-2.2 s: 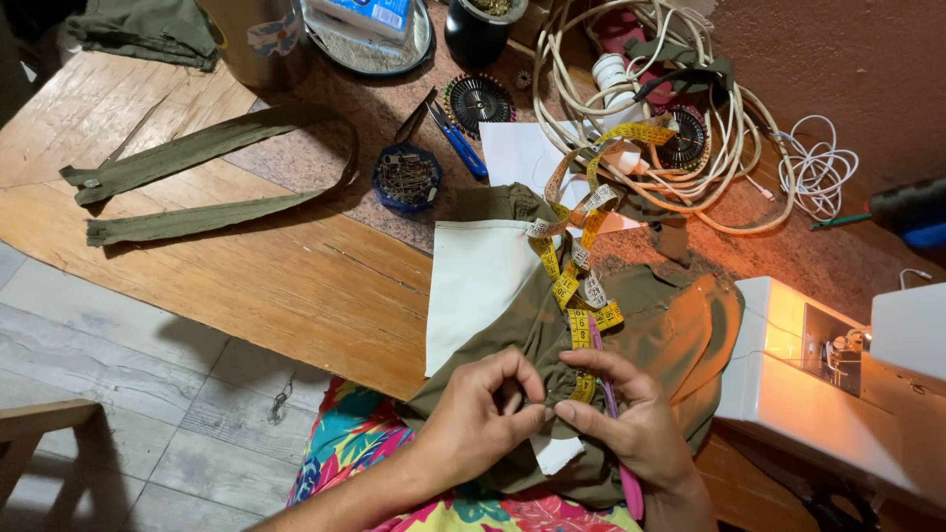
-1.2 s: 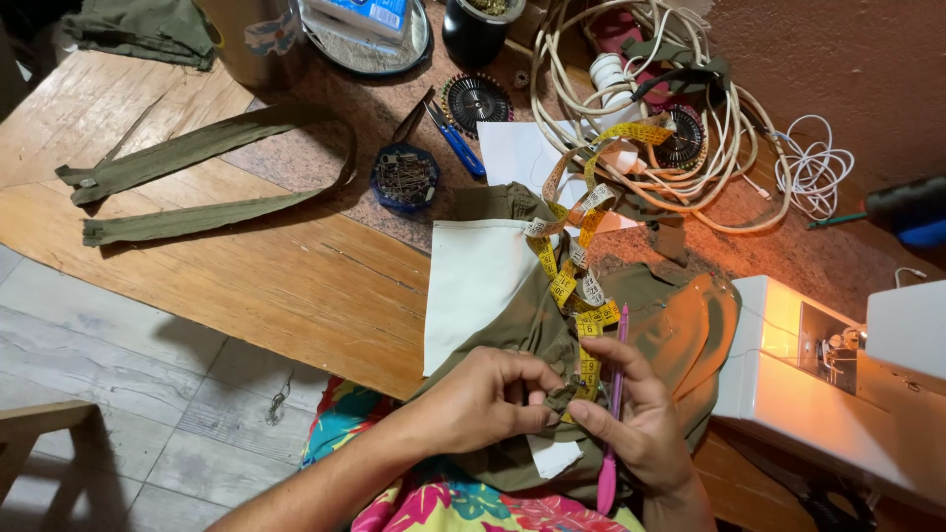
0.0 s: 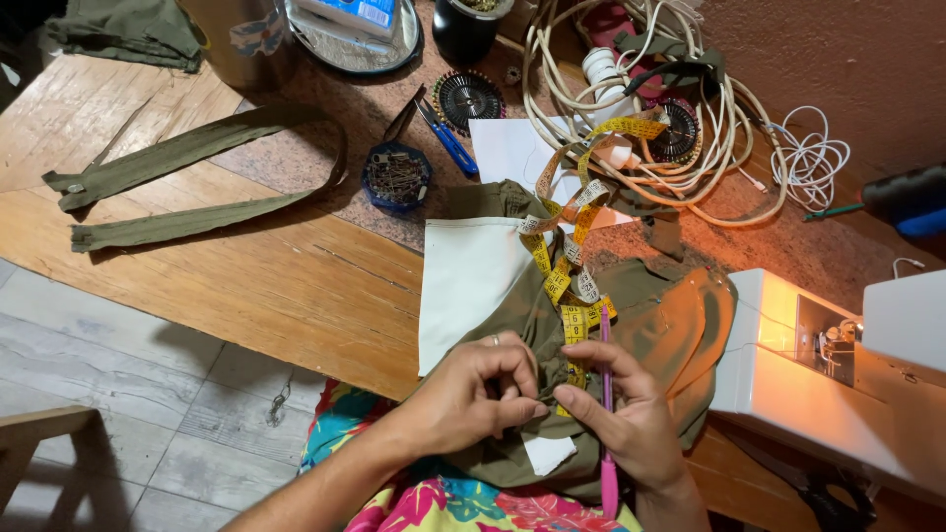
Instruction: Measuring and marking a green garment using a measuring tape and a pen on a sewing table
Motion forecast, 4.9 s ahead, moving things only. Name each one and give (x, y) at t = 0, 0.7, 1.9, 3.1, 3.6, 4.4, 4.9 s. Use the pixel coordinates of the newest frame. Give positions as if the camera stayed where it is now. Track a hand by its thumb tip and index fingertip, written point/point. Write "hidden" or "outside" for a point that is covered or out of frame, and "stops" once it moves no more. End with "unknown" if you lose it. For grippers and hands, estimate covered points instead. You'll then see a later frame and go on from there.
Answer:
pink pen: (608, 412) (607, 412) (602, 409) (637, 377) (598, 399) (592, 385) (583, 393)
left hand: (548, 411)/(527, 405) (542, 409)/(542, 405) (529, 399)/(530, 401) stops
right hand: (562, 391)/(567, 352) (561, 396)/(568, 355) (553, 396)/(549, 344) (599, 339)/(612, 313) (558, 377)/(570, 339) (556, 368)/(568, 310) (549, 378)/(549, 324)

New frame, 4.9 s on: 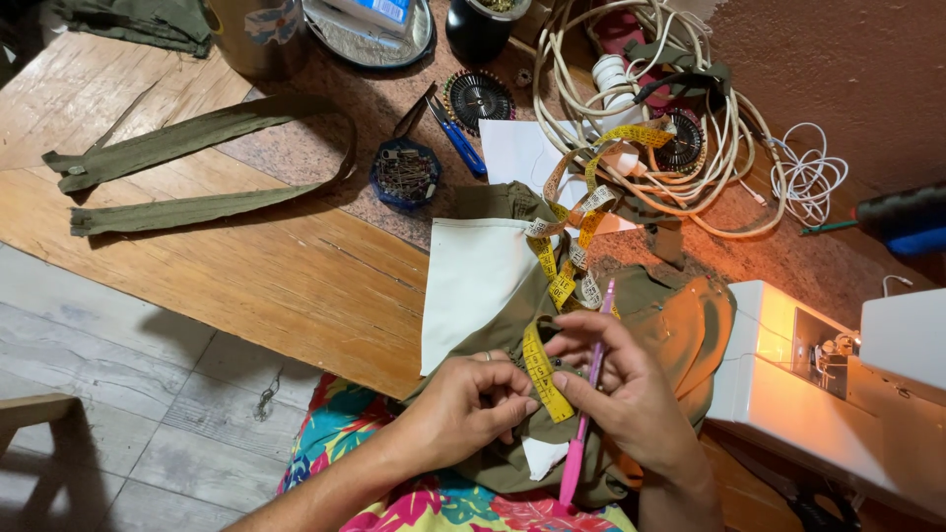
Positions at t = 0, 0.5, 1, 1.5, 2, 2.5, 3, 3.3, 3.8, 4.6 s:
pink pen: (588, 396) (574, 387) (588, 375) (590, 388) (592, 385) (594, 383) (581, 376) (579, 370) (581, 370) (653, 403)
left hand: (537, 402)/(528, 411) (536, 401)/(527, 409) (536, 401)/(522, 413) (535, 402)/(516, 417) (535, 402)/(517, 417) (539, 409)/(508, 413) (537, 397)/(520, 413) (536, 396)/(517, 413) (534, 397)/(517, 413) (530, 393)/(504, 409)
right hand: (554, 380)/(556, 325) (539, 361)/(532, 342) (551, 349)/(561, 327) (552, 361)/(563, 338) (552, 361)/(566, 334) (554, 362)/(571, 334) (571, 339)/(572, 322) (557, 342)/(572, 320) (558, 341)/(574, 319) (658, 395)/(656, 316)

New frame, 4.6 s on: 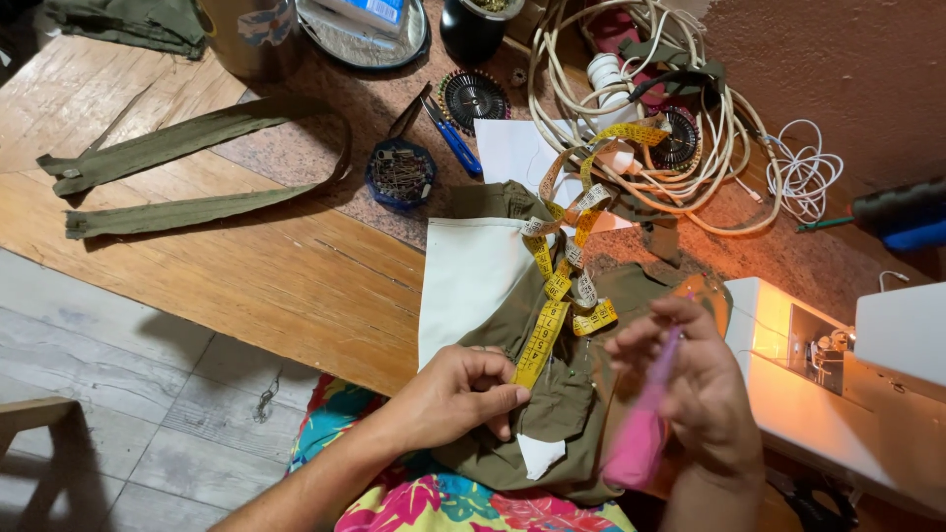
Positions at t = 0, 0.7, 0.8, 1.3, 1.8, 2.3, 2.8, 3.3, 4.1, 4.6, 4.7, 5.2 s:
pink pen: (650, 402) (605, 457) (590, 450) (584, 448) (585, 446) (645, 464) (631, 466) (628, 466) (629, 468) (631, 425) (591, 391) (662, 402)
left hand: (528, 393)/(502, 409) (527, 393)/(502, 406) (525, 393)/(504, 406) (524, 392)/(506, 406) (517, 386)/(513, 403) (517, 385)/(513, 402) (518, 385)/(511, 403) (519, 384)/(513, 402) (519, 383)/(513, 403) (521, 384)/(508, 406) (523, 387)/(509, 408) (543, 414)/(520, 397)
right hand: (654, 393)/(653, 315) (552, 419)/(554, 406) (550, 406)/(539, 396) (534, 389)/(532, 388) (535, 387)/(531, 385) (552, 420)/(556, 406) (543, 418)/(557, 409) (544, 419)/(557, 411) (541, 417)/(553, 410) (600, 356)/(595, 333) (558, 345)/(571, 320) (611, 354)/(636, 335)

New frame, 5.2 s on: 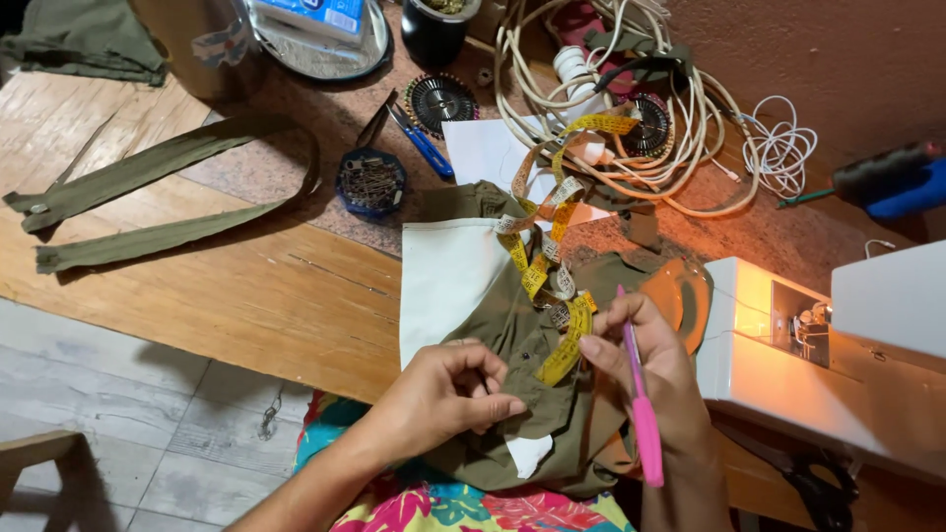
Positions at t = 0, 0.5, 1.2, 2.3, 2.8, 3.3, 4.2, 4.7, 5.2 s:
pink pen: (639, 387) (599, 397) (576, 404) (576, 389) (567, 419) (572, 416) (723, 462) (629, 468) (623, 468)
left hand: (523, 408)/(500, 393) (531, 414)/(537, 389) (511, 391)/(538, 383) (530, 381)/(531, 378) (527, 380)/(528, 374) (527, 380)/(523, 378) (525, 377)/(518, 376) (522, 375)/(514, 367) (522, 371)/(513, 365)
right hand: (585, 343)/(609, 323) (566, 355)/(592, 332) (547, 359)/(574, 345) (553, 346)/(575, 328) (543, 387)/(564, 357) (548, 382)/(566, 357) (622, 424)/(582, 410) (541, 427)/(550, 416) (533, 422)/(541, 413)

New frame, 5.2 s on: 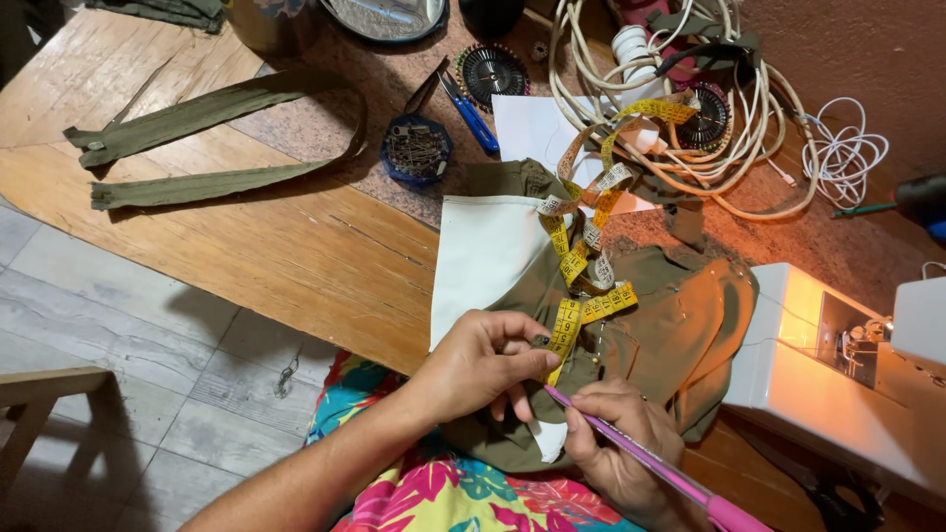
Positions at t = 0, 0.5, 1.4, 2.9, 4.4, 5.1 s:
pink pen: (661, 467) (700, 469) (688, 431) (664, 433) (686, 410) (650, 419)
left hand: (559, 358)/(549, 352) (559, 362)/(548, 354) (555, 364)/(540, 367) (553, 370)/(545, 371) (566, 379)/(560, 384) (563, 388)/(550, 365)
right hand: (569, 410)/(578, 403) (595, 417)/(599, 414) (561, 409)/(561, 400) (548, 412)/(554, 405) (600, 366)/(617, 333) (569, 373)/(594, 340)

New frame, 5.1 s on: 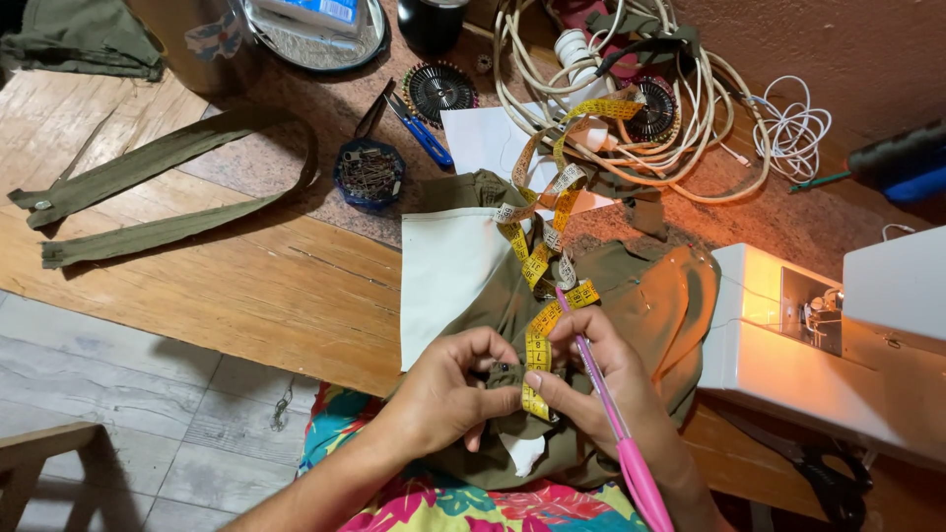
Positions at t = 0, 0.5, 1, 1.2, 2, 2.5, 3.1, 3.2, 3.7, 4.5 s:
pink pen: (612, 414) (600, 406) (607, 403) (601, 397) (599, 385) (597, 384) (596, 384) (596, 384) (595, 383) (624, 393)
left hand: (527, 392)/(513, 370) (522, 416)/(528, 385) (534, 407)/(535, 400) (539, 392)/(537, 394) stops
right hand: (531, 376)/(552, 341) (534, 378)/(559, 340) (554, 361)/(580, 329) (549, 356)/(577, 326) (553, 342)/(577, 313) (552, 343)/(577, 313) (552, 343)/(577, 313) (551, 342)/(577, 314) (552, 342)/(577, 313) (569, 350)/(576, 321)

